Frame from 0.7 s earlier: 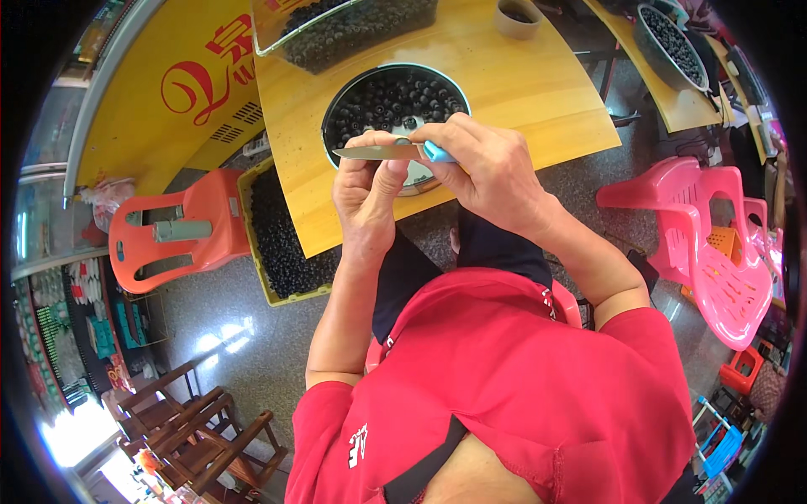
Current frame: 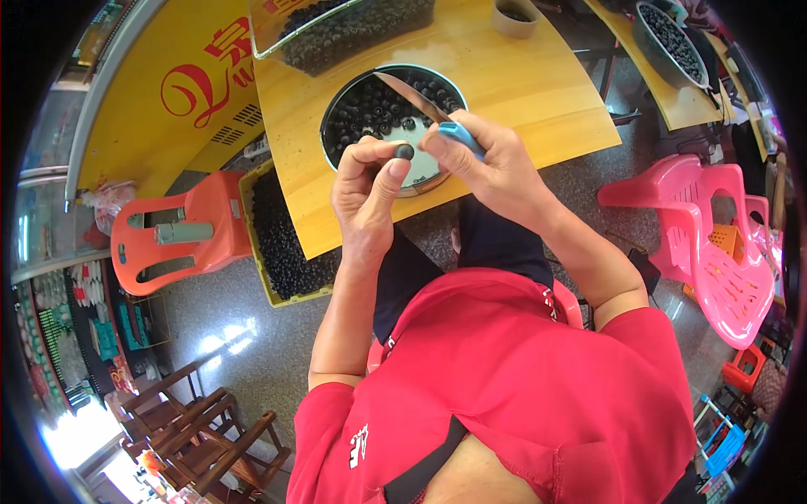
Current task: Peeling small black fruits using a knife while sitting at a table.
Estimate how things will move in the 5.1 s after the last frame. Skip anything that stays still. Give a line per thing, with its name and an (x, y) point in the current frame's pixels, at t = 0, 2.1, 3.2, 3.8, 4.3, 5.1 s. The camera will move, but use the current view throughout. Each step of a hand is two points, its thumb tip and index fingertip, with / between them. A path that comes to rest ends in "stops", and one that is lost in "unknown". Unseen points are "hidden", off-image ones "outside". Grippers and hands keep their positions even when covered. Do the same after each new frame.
knife with blue handle: (427, 108) (453, 91) (439, 89) (404, 140) (405, 145) (409, 109)
small black fruit: (403, 151) (421, 128) (414, 147) (403, 148) (400, 136) (390, 161)
left hand: (406, 163)/(398, 152) (415, 130)/(420, 114) (412, 156)/(405, 145) (395, 153)/(396, 139) (394, 153)/(395, 133) (397, 173)/(386, 159)
right hand: (433, 143)/(435, 144) (444, 122)/(434, 128) (428, 137)/(422, 138) (426, 156)/(427, 135) (435, 148)/(432, 130) (403, 153)/(409, 160)

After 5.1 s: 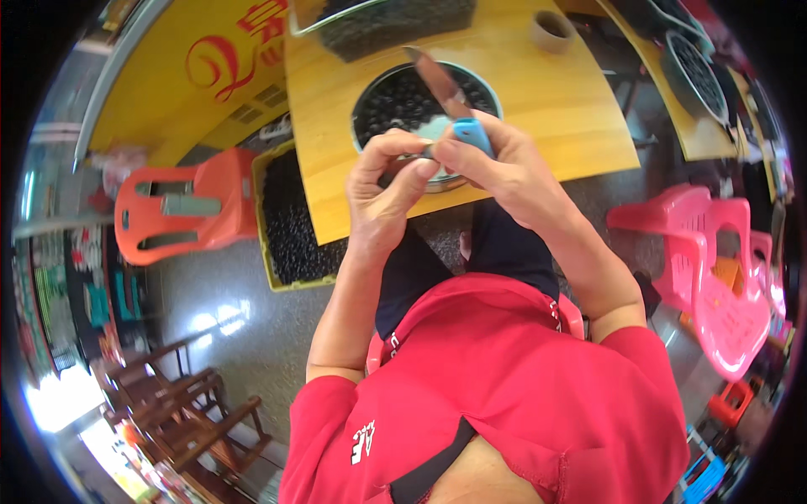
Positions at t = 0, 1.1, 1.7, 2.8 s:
knife with blue handle: (454, 103) (564, 98) (558, 107) (539, 107)
left hand: (432, 165)/(423, 150) (253, 208)/(257, 200) (410, 140)/(406, 135) (470, 125)/(470, 108)
right hand: (444, 145)/(446, 153) (549, 111)/(543, 117) (546, 116)/(537, 123) (530, 124)/(517, 134)

